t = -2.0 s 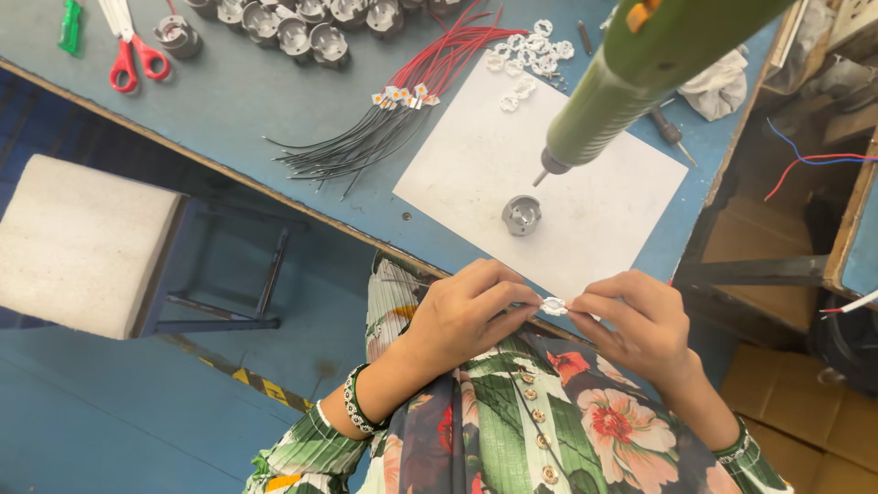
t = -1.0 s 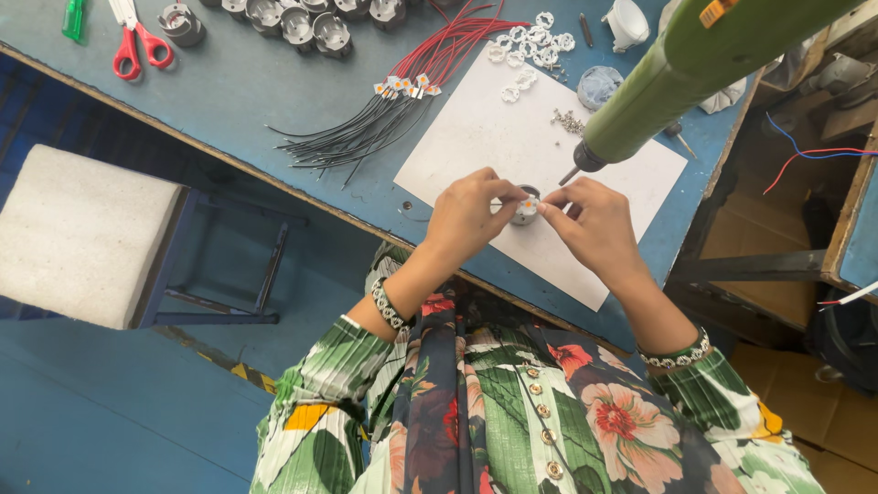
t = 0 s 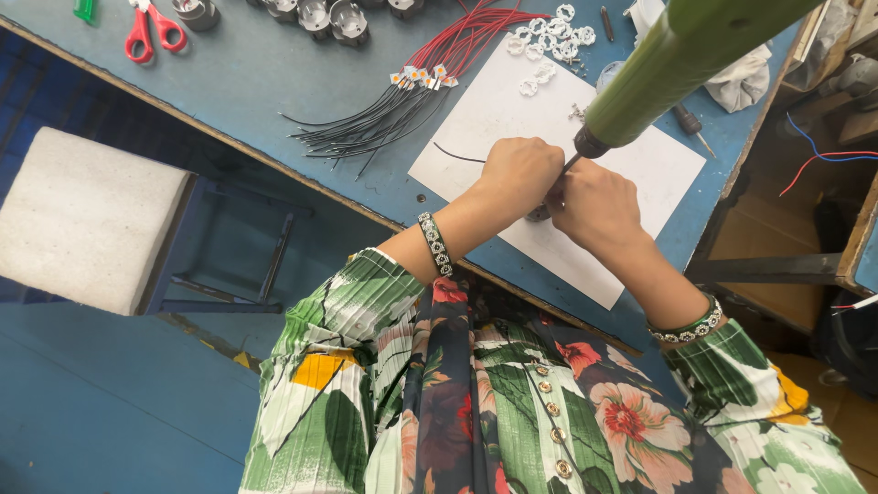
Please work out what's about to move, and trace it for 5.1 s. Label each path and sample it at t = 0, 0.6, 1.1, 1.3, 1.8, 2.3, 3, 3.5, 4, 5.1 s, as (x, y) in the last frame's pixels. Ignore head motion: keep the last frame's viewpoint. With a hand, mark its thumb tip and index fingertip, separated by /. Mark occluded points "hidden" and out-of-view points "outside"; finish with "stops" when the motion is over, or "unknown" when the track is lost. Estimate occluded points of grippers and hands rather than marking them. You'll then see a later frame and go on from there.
round gray metal lamp housing: (538, 210) (538, 210) (538, 210) (538, 210) (538, 210) (538, 210) (557, 209) (571, 208) (581, 189) (610, 188)
white LED module with red and black wires: (541, 196) (544, 203) (547, 202) hidden hidden hidden hidden hidden (550, 210) (550, 228)
left hand: (540, 181)/(540, 175) (538, 189)/(538, 178) (538, 188)/(535, 180) (541, 191)/(541, 182) (548, 193)/(546, 185) (545, 197)/(545, 188) (542, 207)/(544, 193) (525, 208)/(539, 203) (525, 213)/(531, 216) (522, 246)/(546, 233)
right hand: (555, 199)/(556, 200) (557, 203)/(561, 198) (559, 203)/(564, 198) (554, 204)/(557, 194) (554, 207)/(567, 196) (554, 213)/(565, 199) (548, 205)/(570, 202) (554, 225)/(558, 210) (581, 224)/(585, 187) (536, 252)/(558, 203)

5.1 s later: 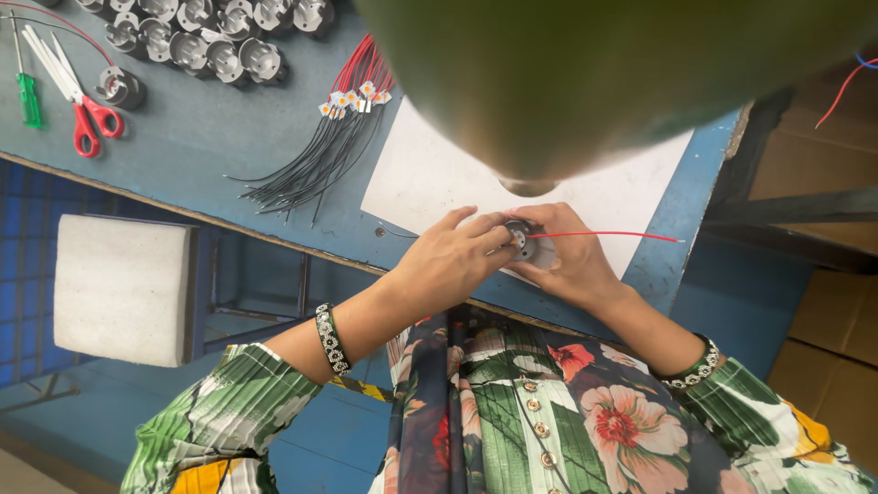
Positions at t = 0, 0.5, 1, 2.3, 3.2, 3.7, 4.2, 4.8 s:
white LED module with red and black wires: (519, 239) (521, 237) (521, 234) (520, 217) stops
green electric screwdriver: (562, 62) (562, 62) (562, 62) (562, 62) (562, 62) (562, 62) (562, 62) (626, 115)
left hand: (492, 266)/(516, 245) (495, 262)/(511, 251) (500, 255)/(508, 244) (499, 240)/(505, 235) stops
right hand: (511, 266)/(519, 212) (512, 263)/(521, 208) (506, 262)/(518, 203) (530, 162)/(524, 153) (495, 182)/(492, 176) (499, 188)/(495, 182) (561, 173)/(559, 61) (728, 205)/(609, 41)

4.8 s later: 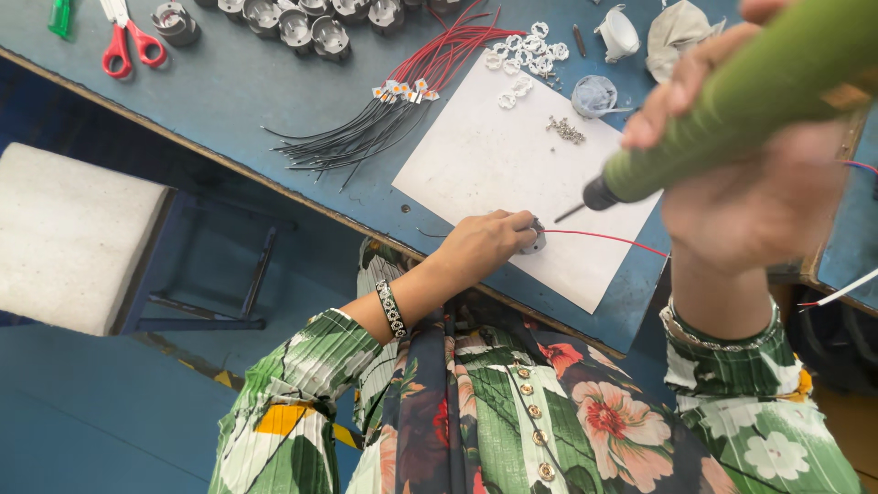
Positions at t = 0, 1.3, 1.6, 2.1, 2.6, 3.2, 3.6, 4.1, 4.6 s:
green electric screwdriver: (748, 99) (693, 192) (691, 191) (684, 194) (684, 188) (763, 210) (795, 233) (825, 227) (774, 176)
left hand: (515, 244)/(524, 243) (521, 245)/(523, 251) (522, 247)/(523, 253) (525, 245)/(522, 252) (522, 243)/(522, 251) (518, 242)/(533, 234) (524, 175)/(526, 165) (548, 155)/(548, 149) (528, 186)/(535, 178)
right hand: (825, 147)/(735, 57) (806, 236)/(651, 186) (804, 230)/(648, 188) (796, 231)/(643, 197) (784, 221)/(627, 191) (873, 202)/(813, 164) outside/(813, 208) outside/(800, 210) outside/(763, 147)

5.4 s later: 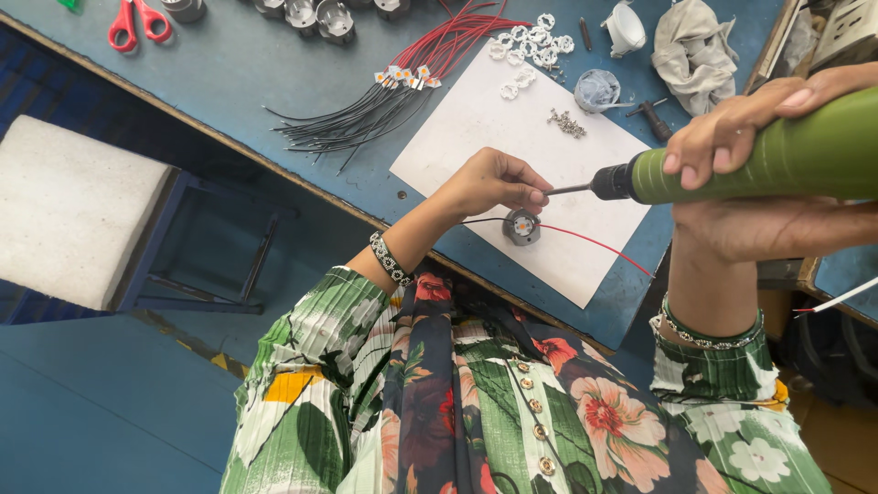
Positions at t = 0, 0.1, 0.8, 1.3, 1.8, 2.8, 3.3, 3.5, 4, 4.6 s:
green electric screwdriver: (768, 161) (768, 161) (784, 173) (754, 190) (720, 192) (690, 182) (680, 155) (695, 168) (695, 192) (681, 177)
left hand: (538, 198)/(545, 191) (541, 199)/(552, 185) (535, 232)/(560, 190) (502, 261)/(512, 231) (502, 243)/(511, 232) (506, 245)/(516, 244) (502, 237)/(516, 237) (496, 243)/(508, 203) (507, 249)/(527, 203) (516, 245)/(531, 201)
right hand: outside/(778, 120) outside/(773, 121) outside/(817, 144) (872, 251)/(745, 159) (819, 255)/(683, 171) (758, 223)/(614, 181) (762, 183)/(625, 155) (798, 202)/(675, 145) (793, 235)/(658, 175) (774, 217)/(631, 175)

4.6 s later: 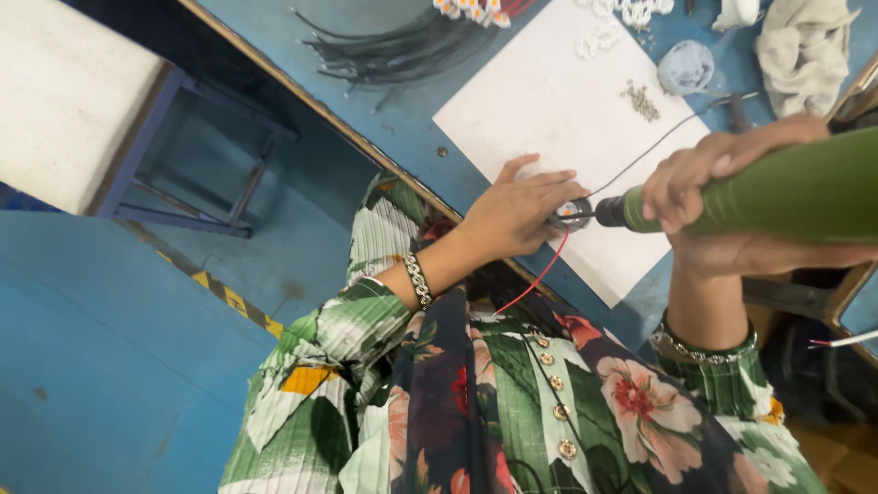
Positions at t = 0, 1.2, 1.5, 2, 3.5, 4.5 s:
round gray metal lamp housing: (572, 213) (598, 234) (610, 240) (567, 229) (567, 245) (567, 246)
white LED module with red and black wires: (571, 211) (595, 233) (607, 239) (568, 229) (568, 246) (567, 244)
green electric screwdriver: (761, 192) outside outside outside (748, 19) (748, 19)
left hand: (555, 233)/(583, 190) (589, 260)/(604, 209) (603, 270)/(617, 202) (568, 255)/(583, 200) (563, 275)/(576, 222) (559, 275)/(578, 222)
right hand: outside/(729, 184) outside/(858, 173) outside/(847, 169) (862, 221)/(865, 130) (606, 274)/(609, 270) (598, 262)/(600, 262)

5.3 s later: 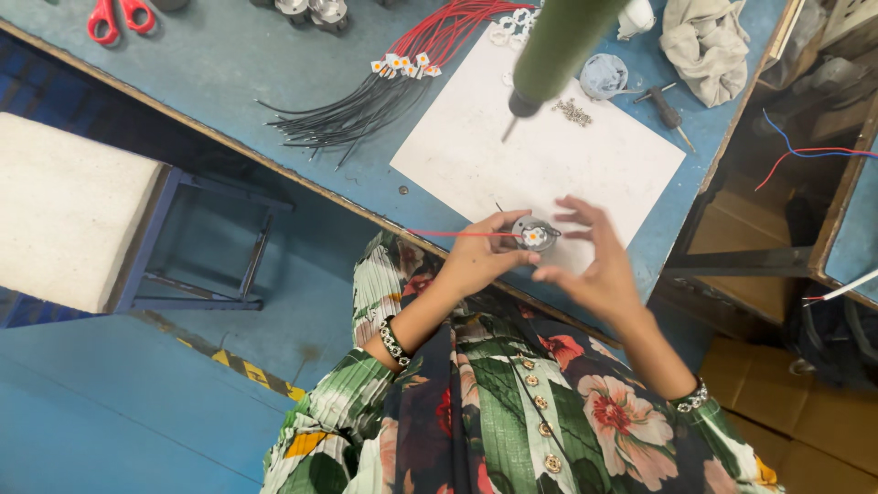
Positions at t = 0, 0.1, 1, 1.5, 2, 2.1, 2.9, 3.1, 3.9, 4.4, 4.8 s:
round gray metal lamp housing: (534, 235) (543, 246) (531, 256) (534, 256) (525, 235) (522, 236) (534, 242) (541, 245) (539, 251) stops
white LED module with red and black wires: (532, 237) (540, 247) (528, 257) (527, 254) (525, 237) (522, 237) (534, 245) (541, 247) stops
left hand: (535, 256)/(532, 210) (534, 264)/(538, 219) (414, 236)/(414, 236) (524, 247)/(521, 223) (486, 217)/(485, 198) (475, 234)/(473, 217) (528, 270)/(528, 225) (526, 265)/(527, 231) (536, 277)/(532, 238) stops
right hand: (531, 276)/(566, 200) (520, 277)/(546, 214) (512, 270)/(539, 239) (512, 267)/(542, 231) (517, 257)/(538, 231) (518, 261)/(526, 234) (578, 236)/(568, 242) (573, 233)/(572, 232) (585, 229)/(587, 219) (581, 242)/(583, 236) (563, 241)/(565, 235)

